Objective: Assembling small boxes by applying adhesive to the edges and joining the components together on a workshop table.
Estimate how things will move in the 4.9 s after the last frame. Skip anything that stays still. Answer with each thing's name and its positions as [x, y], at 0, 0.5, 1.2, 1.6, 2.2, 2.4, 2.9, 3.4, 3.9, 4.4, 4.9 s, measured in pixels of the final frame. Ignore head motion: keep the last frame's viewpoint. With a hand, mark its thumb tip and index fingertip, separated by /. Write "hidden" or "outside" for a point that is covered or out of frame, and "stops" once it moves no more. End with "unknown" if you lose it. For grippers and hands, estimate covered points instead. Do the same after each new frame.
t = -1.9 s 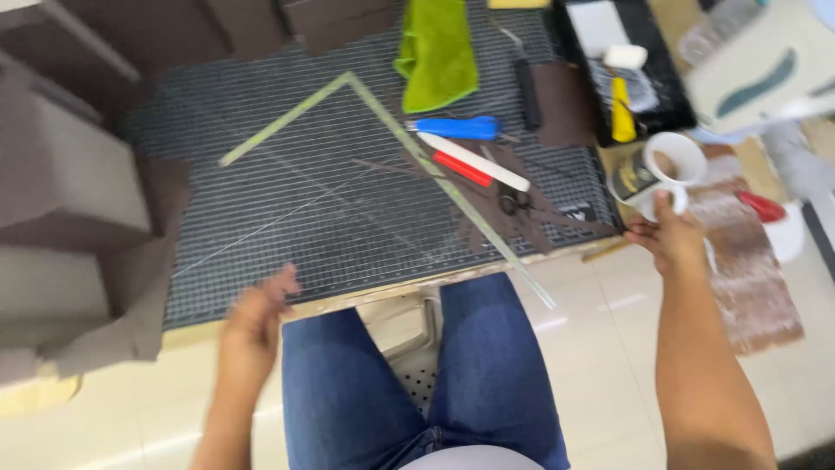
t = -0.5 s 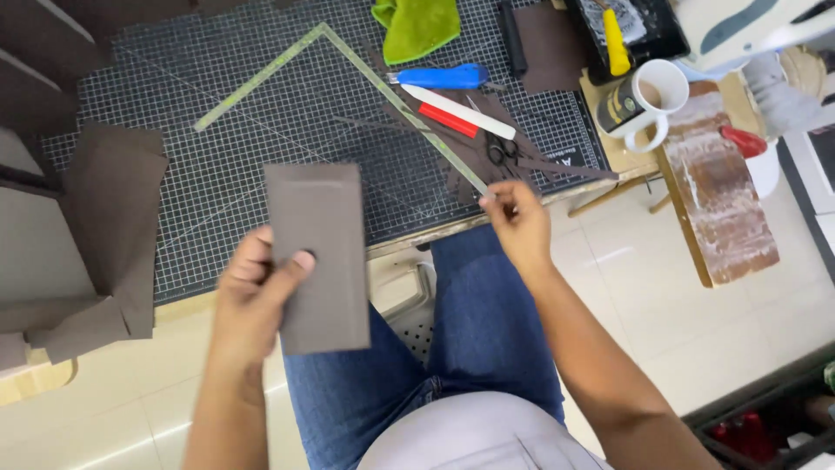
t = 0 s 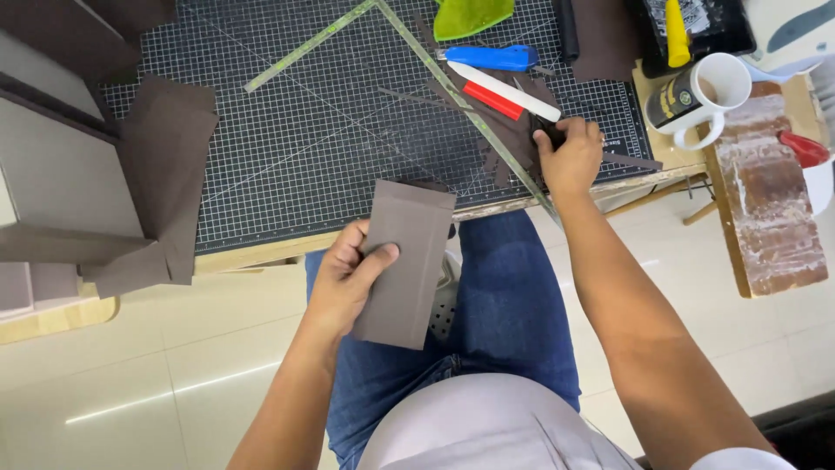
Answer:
brown paper-covered box: [403, 265] [412, 272] [409, 265] [410, 269] [399, 263] [387, 226] [395, 230] [407, 225] [400, 227] [401, 216] [417, 224]
black-handled scissors: [544, 127] [559, 134] [527, 185] [487, 205] [482, 200] [490, 187] [484, 209] [513, 176] [518, 164] [497, 193] [483, 123]
left hand: [387, 250]/[386, 234] [408, 247]/[400, 194] [410, 223]/[411, 206] [412, 225]/[410, 210] [408, 209]/[410, 190] [425, 173]/[444, 159] [420, 192]/[433, 193] [420, 191]/[431, 201] [410, 191]/[421, 200] [439, 187]/[435, 146] [439, 179]/[454, 167]
right hand: [541, 133]/[562, 129] [562, 148]/[574, 141] [510, 215]/[514, 213] [451, 231]/[474, 203] [440, 219]/[466, 194] [444, 199]/[474, 178] [443, 218]/[469, 197] [486, 194]/[502, 183] [515, 190]/[522, 192] [498, 221]/[506, 219] [491, 150]/[495, 144]

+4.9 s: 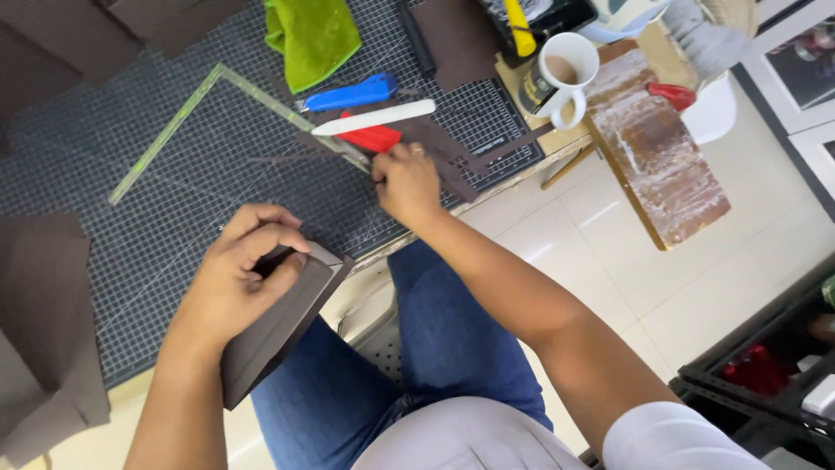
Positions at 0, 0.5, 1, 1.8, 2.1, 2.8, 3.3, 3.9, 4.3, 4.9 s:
brown paper-covered box: [283, 320] [313, 265] [307, 245] [276, 257] [276, 265] [277, 268] [283, 266] stops
long thin glue brush: hidden hidden outside outside [442, 139] [420, 191] [415, 195] [417, 200] [403, 206] [400, 206]
left hand: [301, 260]/[309, 246] [325, 203]/[339, 189] [322, 196]/[331, 198] [299, 215]/[316, 213] [296, 222]/[314, 220] [280, 215]/[292, 202] [278, 216]/[289, 210] stops
right hand: [381, 187]/[382, 181] [515, 50]/[523, 10] outside outside [438, 126]/[418, 142] [413, 182]/[393, 191] [407, 187]/[385, 194] [413, 193]/[391, 200] [395, 206]/[374, 207] [396, 209]/[371, 207]

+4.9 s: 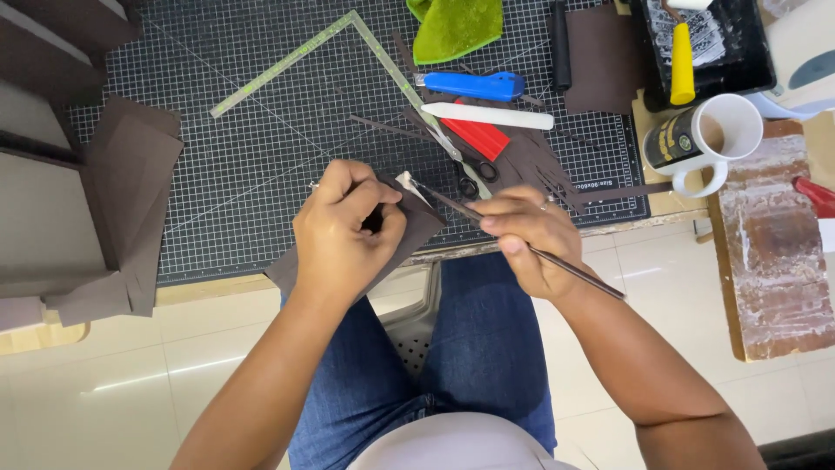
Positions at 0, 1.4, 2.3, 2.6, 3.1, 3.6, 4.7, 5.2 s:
long thin glue brush: [513, 238] [512, 229] [566, 246] [552, 245] [517, 215] [634, 138] [794, 90] [794, 90]
left hand: [380, 203]/[394, 202] [381, 203]/[394, 202] [396, 208]/[413, 215] [395, 207]/[412, 214] [394, 207]/[410, 217] [406, 207]/[401, 205] [436, 206]/[435, 205] [440, 230]/[373, 113]
right hand: [509, 241]/[480, 226] [504, 228]/[477, 219] [564, 236]/[534, 232] [543, 237]/[514, 233] [505, 207]/[477, 203] [643, 131]/[607, 123] [624, 95]/[627, 92] [473, 141]/[484, 120]

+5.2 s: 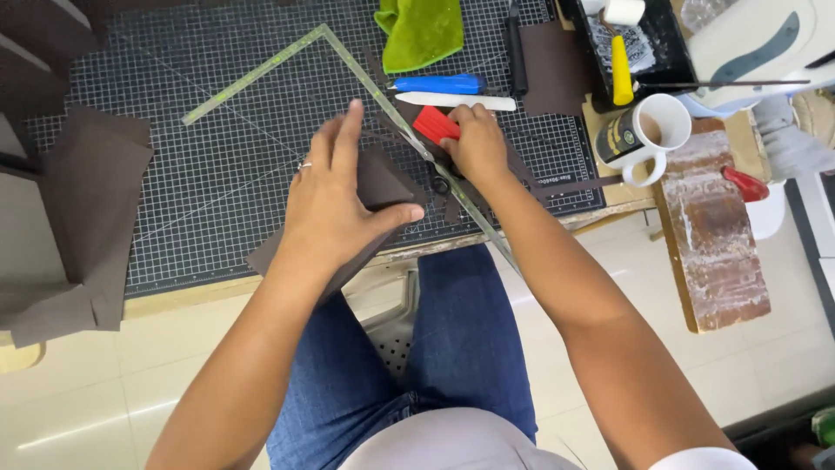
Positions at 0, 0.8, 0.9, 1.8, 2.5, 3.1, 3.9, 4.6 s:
brown paper-covered box: [350, 222] [356, 221] [357, 217] [361, 220] [356, 223] [428, 251] stops
red plastic scraper: [436, 127] [394, 172] [387, 164] [388, 165] [454, 132] [555, 222] [406, 183] [416, 163]
left hand: [420, 212]/[354, 102] [365, 145]/[363, 111] [362, 144]/[355, 109] [357, 126]/[356, 96] [383, 194]/[366, 117] [431, 220]/[393, 136] [402, 222]/[334, 170] [403, 217]/[362, 155]
right hand: [444, 140]/[453, 121] [404, 167]/[390, 154] [395, 162]/[386, 149] [403, 161]/[398, 149] [463, 133]/[464, 117] [537, 224]/[558, 195] [416, 177]/[410, 167] [420, 158]/[419, 148]

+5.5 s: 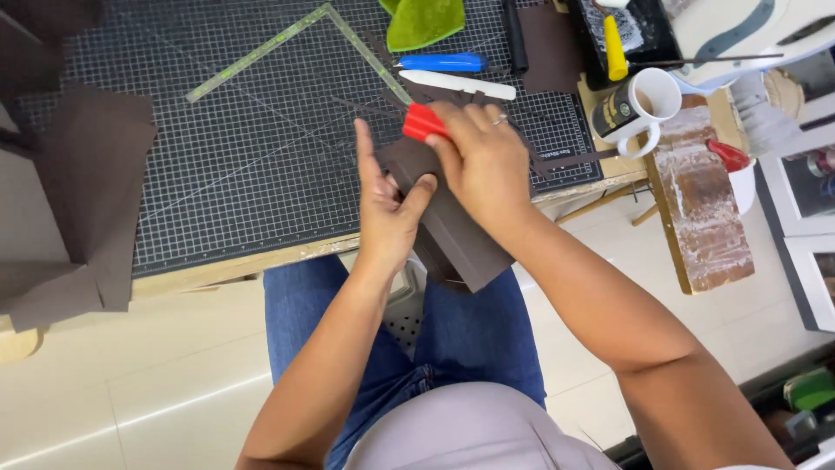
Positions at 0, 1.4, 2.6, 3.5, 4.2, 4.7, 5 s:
brown paper-covered box: [446, 215] [442, 226] [373, 206] stops
red plastic scraper: [425, 124] [404, 132] [426, 147] [419, 133] [421, 133] [433, 149] [432, 119]
left hand: [428, 179]/[357, 125] [432, 185]/[354, 127] [412, 197]/[427, 82] [407, 184]/[411, 72] [406, 183]/[411, 69] [408, 187]/[415, 72] [411, 190]/[421, 80]
right hand: [426, 134]/[431, 111] [406, 148]/[409, 123] [437, 144]/[432, 134] [434, 127]/[425, 119] [438, 124]/[427, 120] [453, 136]/[440, 135] [445, 115]/[437, 108]

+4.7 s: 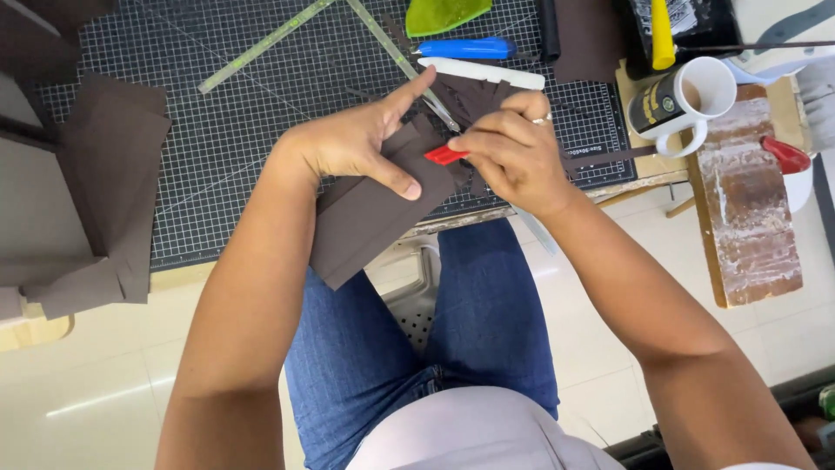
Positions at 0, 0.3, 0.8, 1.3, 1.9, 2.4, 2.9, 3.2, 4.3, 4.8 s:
brown paper-covered box: [378, 209] [378, 210] [382, 209] [379, 205] [341, 226] [299, 252] [325, 246] [354, 245] [366, 266] [368, 266]
black-handled scissors: [446, 117] [449, 118] [454, 120] [456, 120] [457, 139] [500, 139] [436, 298] [426, 307] [485, 250] [401, 343]
red plastic scraper: [446, 154] [446, 122] [428, 137] [433, 162] stops
left hand: [417, 198]/[429, 69] [420, 201]/[436, 78] [424, 192]/[438, 78] [429, 178]/[439, 87] [373, 188]/[365, 150] [288, 260]/[271, 213] [339, 243]/[227, 216] [336, 241]/[248, 203] [339, 291]/[324, 226] [355, 274]/[321, 227]
right hand: [468, 144]/[453, 143] [459, 121]/[451, 112] [443, 130]/[437, 126] [466, 133]/[463, 113] [477, 157]/[482, 143] [505, 168]/[519, 154] [395, 297]/[435, 263] [402, 308]/[426, 288] [458, 268]/[503, 236] [420, 389]/[424, 386]

